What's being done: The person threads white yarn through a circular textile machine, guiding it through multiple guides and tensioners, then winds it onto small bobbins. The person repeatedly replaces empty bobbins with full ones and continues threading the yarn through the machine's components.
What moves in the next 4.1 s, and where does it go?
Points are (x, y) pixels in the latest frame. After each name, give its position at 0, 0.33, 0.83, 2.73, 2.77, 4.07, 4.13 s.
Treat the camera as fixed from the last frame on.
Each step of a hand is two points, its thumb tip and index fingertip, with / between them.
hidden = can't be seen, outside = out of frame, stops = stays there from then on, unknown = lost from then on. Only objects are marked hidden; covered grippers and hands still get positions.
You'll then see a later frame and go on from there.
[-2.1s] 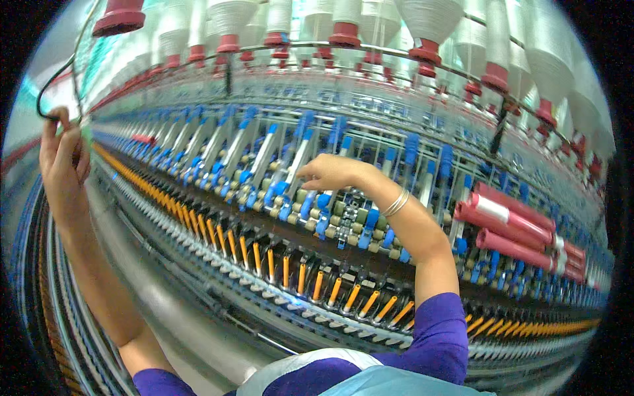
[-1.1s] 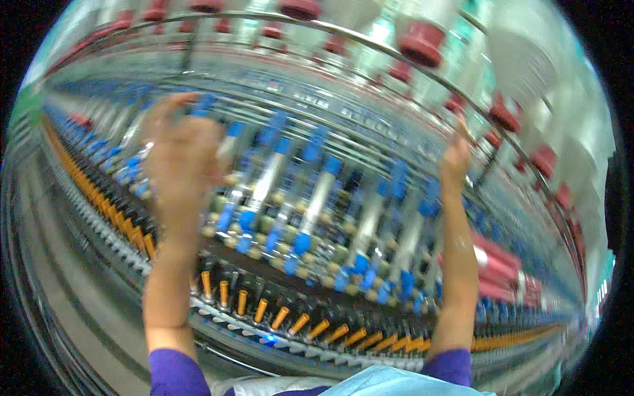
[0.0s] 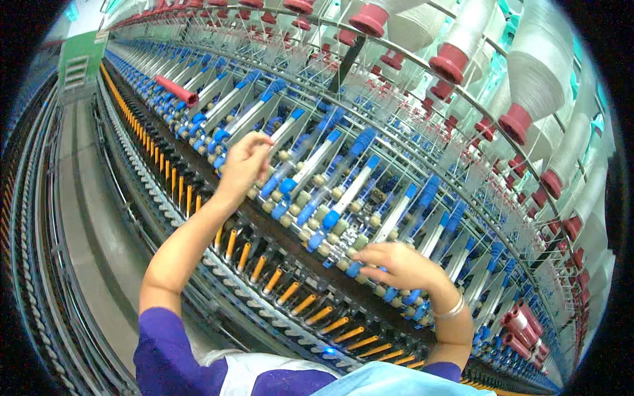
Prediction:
pink bobbin with thin white winding: hidden hidden hidden (193, 90) (188, 91) (193, 108) (193, 108)
left hand: (269, 148)/(274, 147) (221, 123)/(227, 123) (266, 32)/(272, 14) (200, 91)/(204, 87) (201, 91)/(206, 87) unknown
right hand: (366, 276)/(360, 264) (337, 181)/(330, 176) (280, 51)/(287, 34) (228, 143)/(237, 137) (255, 152)/(264, 150) unknown

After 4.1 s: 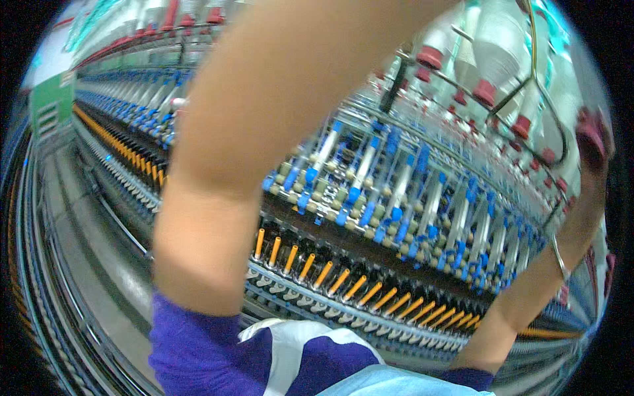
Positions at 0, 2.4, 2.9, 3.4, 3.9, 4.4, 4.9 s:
full white yarn bobbin: hidden (401, 25) (394, 33) (392, 31) (392, 39) hidden hidden
right hand: (596, 150)/(590, 131) (384, 40)/(390, 45) (363, 51)/(384, 50) (373, 53)/(394, 42) (374, 53)/(374, 52) (389, 37)/(381, 40) (348, 153)/(350, 158)

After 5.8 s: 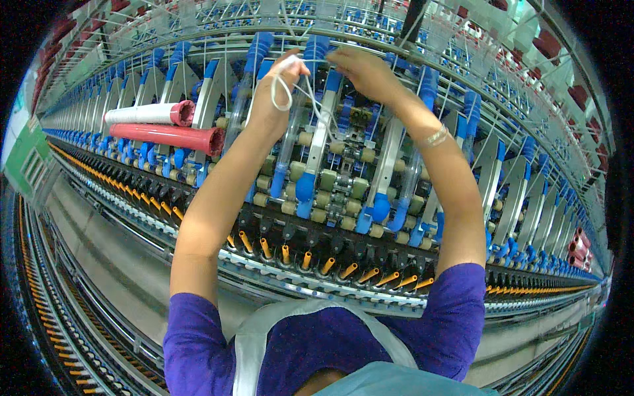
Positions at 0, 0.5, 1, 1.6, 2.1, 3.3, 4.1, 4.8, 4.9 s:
pink bobbin with thin white winding: (149, 114) (149, 114) (149, 114) (149, 114) (149, 114) (136, 113) (182, 112) (126, 120) (126, 120)
left hand: (299, 62)/(305, 71) (334, 88)/(318, 85) (312, 112)/(304, 108) (227, 253)/(234, 251) (241, 318)/(244, 317) (117, 234)/(121, 227) (112, 45)/(113, 33) (125, 45)/(135, 37) (122, 51)/(130, 31)
right hand: (337, 61)/(332, 55) (351, 85)/(340, 80) (349, 112)/(349, 111) (344, 123)/(344, 122) outside (165, 117)/(166, 95) (209, 143)/(199, 92) unknown

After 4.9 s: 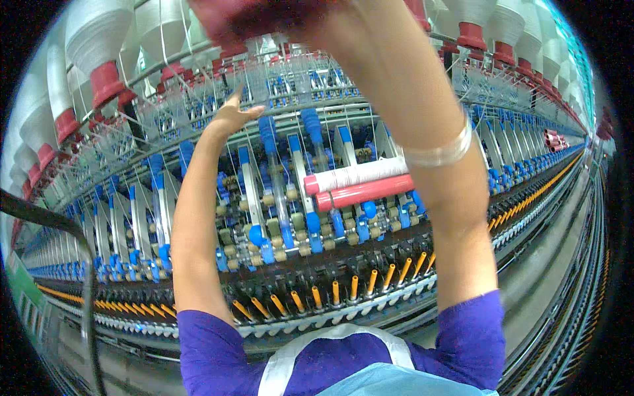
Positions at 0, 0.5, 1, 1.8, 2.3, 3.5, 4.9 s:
pink bobbin half wound with white yarn: (243, 18) (397, 147) (372, 155) (350, 155) stops
pink bobbin with thin white winding: hidden hidden hidden (67, 87) (143, 178) (348, 137) (348, 137)
left hand: (264, 103)/(245, 82) (372, 114)/(371, 102) (268, 171)/(280, 159) (183, 165)/(183, 168) (152, 258)/(190, 166) unknown
right hand: outside (410, 186)/(410, 161) (381, 168)/(380, 140) (43, 98)/(53, 98) (202, 281)/(196, 255) unknown

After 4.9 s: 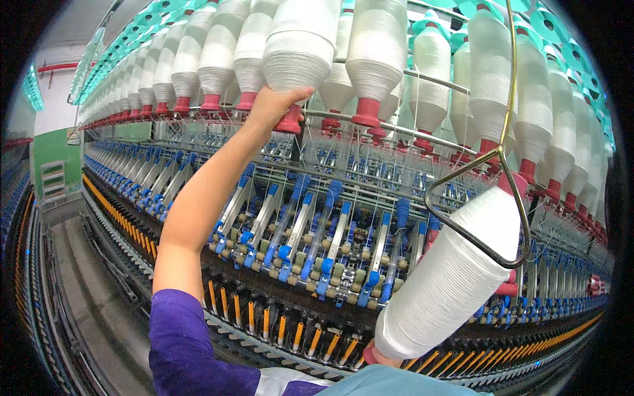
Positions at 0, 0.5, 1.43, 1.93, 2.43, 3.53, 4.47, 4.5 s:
full white yarn bobbin: (301, 45) (312, 38) (312, 39) (317, 59) (308, 72) (316, 95) hidden hidden
full white yarn bobbin: (448, 272) (439, 155) (432, 58) (437, 82) (437, 82) (437, 82) hidden hidden
left hand: (310, 91)/(303, 92) (321, 76)/(315, 83) (324, 70)/(317, 76) (306, 37)/(303, 28) (297, 234)/(302, 235) (327, 68)/(324, 66) (322, 190)/(322, 189) (322, 190)/(321, 188)
right hand: (371, 346)/(387, 332) (403, 250)/(412, 235) (441, 135)/(429, 132) (297, 91)/(320, 86) (312, 89)/(304, 93) (327, 117)/(326, 106) (335, 169)/(345, 178) (336, 170)/(345, 178)

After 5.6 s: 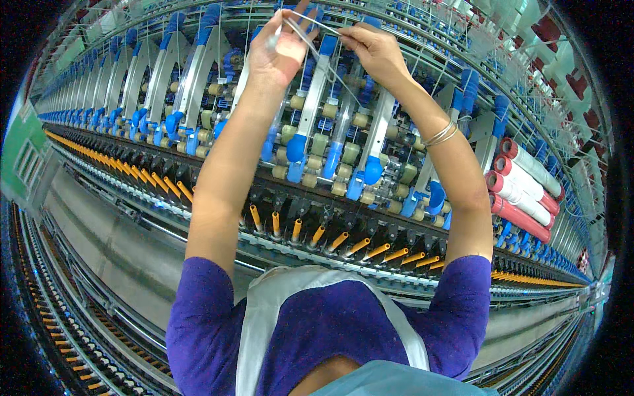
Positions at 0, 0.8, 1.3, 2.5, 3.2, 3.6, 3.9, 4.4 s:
left hand: (274, 14)/(285, 10) (315, 107)/(317, 97) (329, 60)/(335, 63) (349, 337)/(386, 315) (387, 184)/(392, 178) (371, 174)/(373, 169) (371, 174)/(371, 172) (306, 307)/(311, 294)
right hand: (346, 36)/(340, 28) (371, 75)/(368, 76) (369, 85)/(367, 86) (368, 98)/(368, 93) (471, 254)/(474, 247) (451, 270)/(453, 265) (445, 270)/(447, 265) (439, 271)/(439, 268)

